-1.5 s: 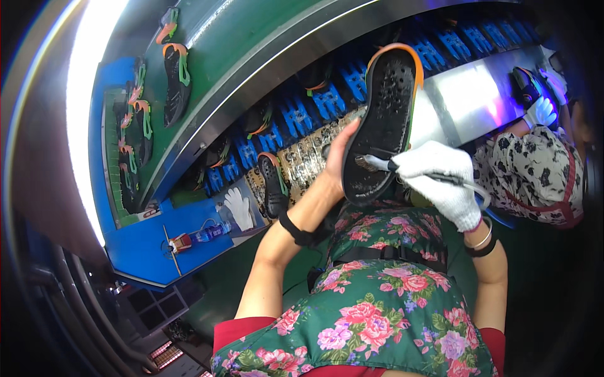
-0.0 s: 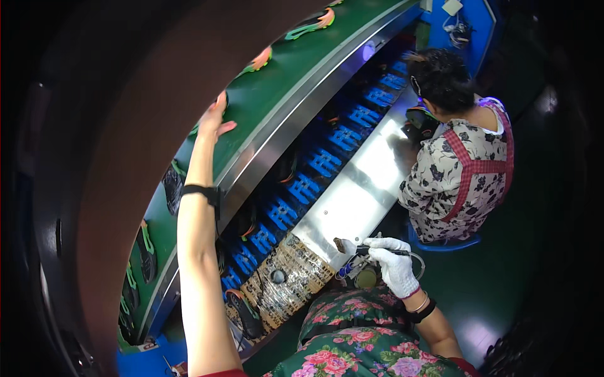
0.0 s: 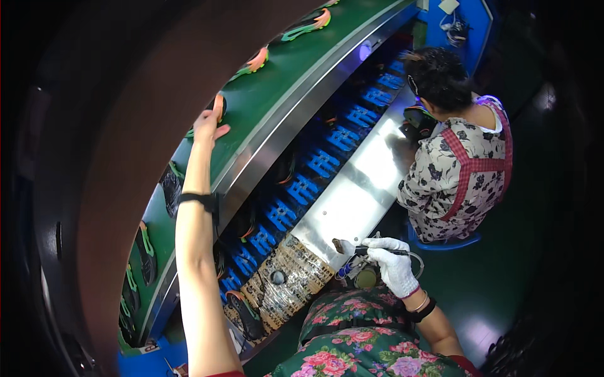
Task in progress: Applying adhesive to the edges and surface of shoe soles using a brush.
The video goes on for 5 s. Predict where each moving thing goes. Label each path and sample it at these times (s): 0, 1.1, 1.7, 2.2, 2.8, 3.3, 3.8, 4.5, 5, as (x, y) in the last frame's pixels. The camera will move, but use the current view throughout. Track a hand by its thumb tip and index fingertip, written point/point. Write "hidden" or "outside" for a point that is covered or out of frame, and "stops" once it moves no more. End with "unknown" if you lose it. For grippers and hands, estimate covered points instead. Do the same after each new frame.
glue brush with feed tube: (358, 250) (286, 261) (256, 265) (269, 239) (268, 266) (277, 270) (288, 277) (298, 276) (299, 277)
black sole with orange and green trim: (217, 109) (289, 261) (287, 259) (285, 263) (275, 251) (270, 252) (266, 248) (258, 246) (252, 240)
left hand: (221, 99)/(217, 109) (250, 263)/(281, 243) (256, 269)/(286, 251) (252, 266)/(280, 246) (249, 262)/(282, 247) (244, 265)/(296, 251) (240, 260)/(288, 242) (227, 263)/(279, 238) (225, 259)/(274, 235)
right hand: (372, 252)/(370, 244) (305, 272)/(299, 265) (285, 283)/(272, 274) (287, 277)/(276, 265) (296, 285)/(282, 275) (295, 295)/(283, 288) (307, 297)/(298, 290) (316, 295)/(310, 288) (319, 290)/(313, 286)

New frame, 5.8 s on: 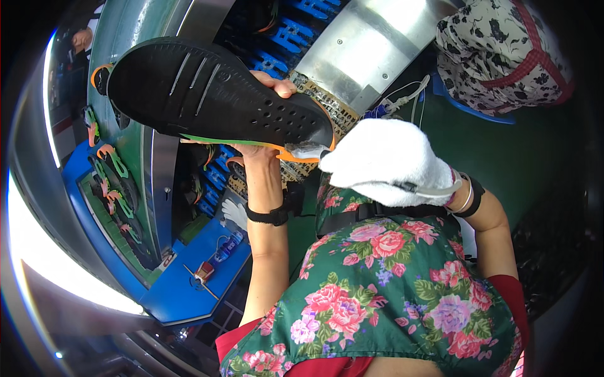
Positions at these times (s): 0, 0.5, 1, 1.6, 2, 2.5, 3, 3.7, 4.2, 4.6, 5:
glue brush with feed tube: (319, 152) (324, 146) (341, 122) (328, 155) (323, 136) (340, 165) (336, 110) (350, 106) (307, 98) (299, 113) (299, 109)
black sole with orange and green trim: (225, 99) (239, 89) (243, 78) (275, 66) (301, 80) (325, 93) (312, 99) (314, 110) (321, 94) (307, 95) (286, 100)
left hand: (192, 134)/(256, 84) (197, 135)/(269, 67) (195, 126)/(277, 60) (202, 94)/(298, 48) (227, 71)/(316, 54) (277, 66)/(338, 77) (310, 106)/(333, 91) (279, 119)/(327, 85) (292, 125)/(342, 101) (290, 116)/(329, 96) (261, 112)/(303, 73)
right hand: (350, 182)/(337, 179) (353, 178)/(344, 174) (372, 155)/(364, 146) (371, 168)/(360, 164) (361, 171)/(348, 169) (370, 159)/(364, 160) (363, 130)/(347, 119) (374, 140)/(370, 125) (342, 145)/(323, 134) (337, 152)/(317, 140) (336, 136)/(320, 126)

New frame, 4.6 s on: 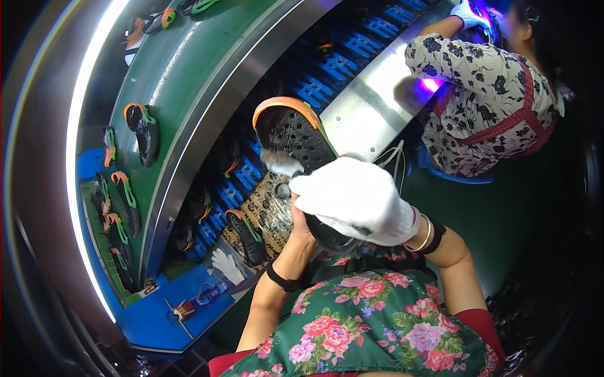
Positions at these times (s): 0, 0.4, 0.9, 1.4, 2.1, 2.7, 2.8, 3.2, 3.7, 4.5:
glue brush with feed tube: (293, 171) (294, 168) (299, 172) (309, 179) (317, 189) (316, 194) (318, 190) (327, 193) (316, 204) (353, 157)
black sole with orange and green trim: (304, 162) (285, 163) (274, 145) (263, 149) (265, 149) (286, 139) (289, 136) (312, 138) (314, 137) (264, 136)
left hand: (287, 178)/(323, 165) (262, 171)/(302, 141) (255, 160)/(301, 128) (245, 157)/(291, 121) (241, 157)/(279, 117) (249, 148)/(308, 121) (251, 143)/(309, 118) (267, 134)/(319, 128) (275, 131)/(316, 128) (217, 165)/(280, 122)
right hand: (322, 207)/(306, 194) (323, 194)/(309, 183) (321, 203)/(314, 190) (330, 209)/(323, 200) (337, 219)/(331, 212) (342, 212)/(334, 205) (342, 217)/(329, 209) (350, 222)/(335, 216) (344, 212)/(337, 208) (373, 164)/(373, 159)

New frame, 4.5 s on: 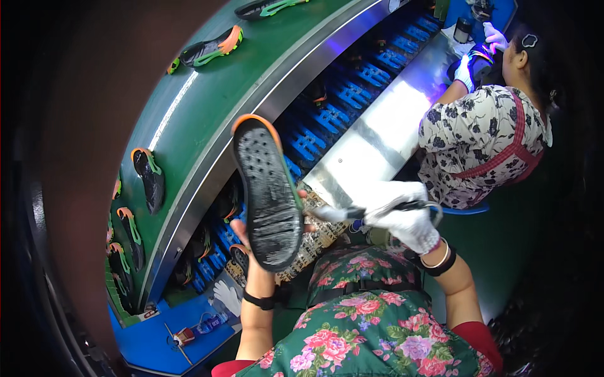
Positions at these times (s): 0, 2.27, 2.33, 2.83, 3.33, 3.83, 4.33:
glue brush with feed tube: (349, 214) (330, 214) (329, 217) (334, 239) (342, 244) (328, 218) (324, 237)
black sole with orange and green trim: (268, 191) (186, 103) stops
black sole with orange and green trim: (210, 49) (308, 204) (310, 211) (326, 262) (336, 257) (324, 228) (324, 219)
left hand: (224, 217)/(282, 178) (312, 228)/(320, 200) (318, 236)/(324, 204) (279, 239)/(308, 221) (283, 241)/(319, 224) (281, 233)/(307, 209) (284, 229)/(321, 213)
right hand: (367, 220)/(367, 216) (348, 227)/(345, 215) (347, 231)/(347, 222) (352, 254)/(347, 246) (353, 270)/(350, 259) (340, 252)/(332, 237) (346, 254)/(339, 247)

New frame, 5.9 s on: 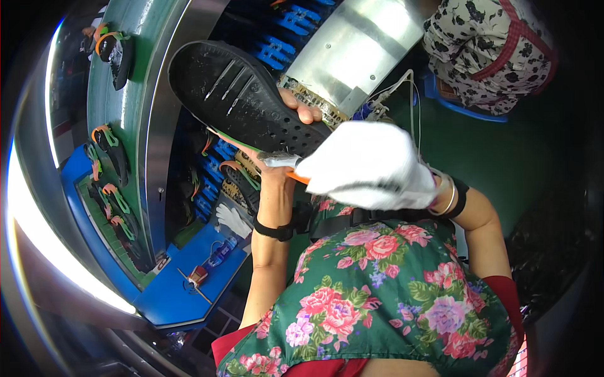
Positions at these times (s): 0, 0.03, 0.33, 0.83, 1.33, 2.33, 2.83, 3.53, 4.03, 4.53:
glue brush with feed tube: (294, 162) (297, 158) (301, 156) (311, 154) (319, 145) (331, 143) (336, 139) (356, 128) (349, 122) (345, 107)
black sole with orange and green trim: (250, 108) (249, 109) (245, 106) (239, 103) (230, 100) (246, 75) (261, 70) (247, 62) (259, 53) (261, 48)
left hand: (211, 139)/(270, 85) (209, 141)/(267, 86) (199, 142)/(267, 85) (201, 137)/(253, 74) (193, 147)/(262, 83) (202, 123)/(277, 57) (209, 113)/(281, 49) (203, 103)/(291, 56) (199, 99)/(298, 45) (194, 91)/(289, 26)
right hand: (325, 186)/(313, 178) (330, 186)/(319, 178) (337, 182)/(324, 171) (345, 180)/(333, 178) (351, 173)/(340, 168) (356, 176)/(342, 170) (370, 171)/(364, 168) (386, 159)/(382, 156) (379, 156)/(375, 154) (379, 142)/(373, 138)

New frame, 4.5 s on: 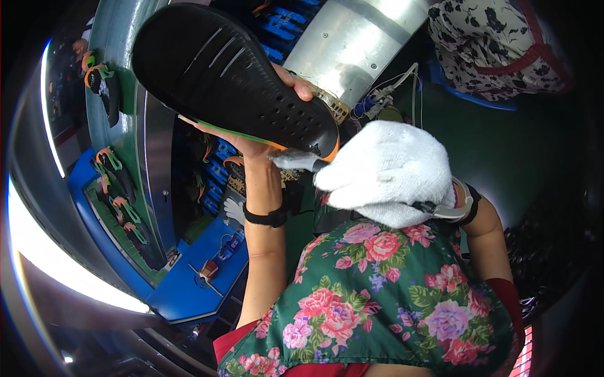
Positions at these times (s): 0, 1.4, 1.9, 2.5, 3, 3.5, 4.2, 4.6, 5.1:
glue brush with feed tube: (315, 164) (314, 164) (324, 166) (309, 171) (306, 103) (306, 89) (255, 77) (265, 108) (281, 97)
black sole with orange and green trim: (234, 87) (270, 77) (315, 94) (325, 102) (293, 89) (284, 98) (299, 80) (287, 88) (267, 88)
left hand: (179, 135)/(260, 61) (203, 81)/(291, 52) (250, 71)/(333, 77) (274, 65)/(326, 76) (295, 97)/(320, 84) (255, 122)/(293, 87) (268, 113)/(309, 82) (263, 101)/(319, 71) (236, 102)/(288, 56)
right hand: (350, 196)/(338, 202) (354, 181)/(340, 176) (355, 189)/(336, 191) (348, 178)/(338, 175) (336, 125)/(316, 113) (338, 133)/(325, 118) (298, 122)/(267, 109) (317, 140)/(291, 129) (316, 141)/(296, 131)

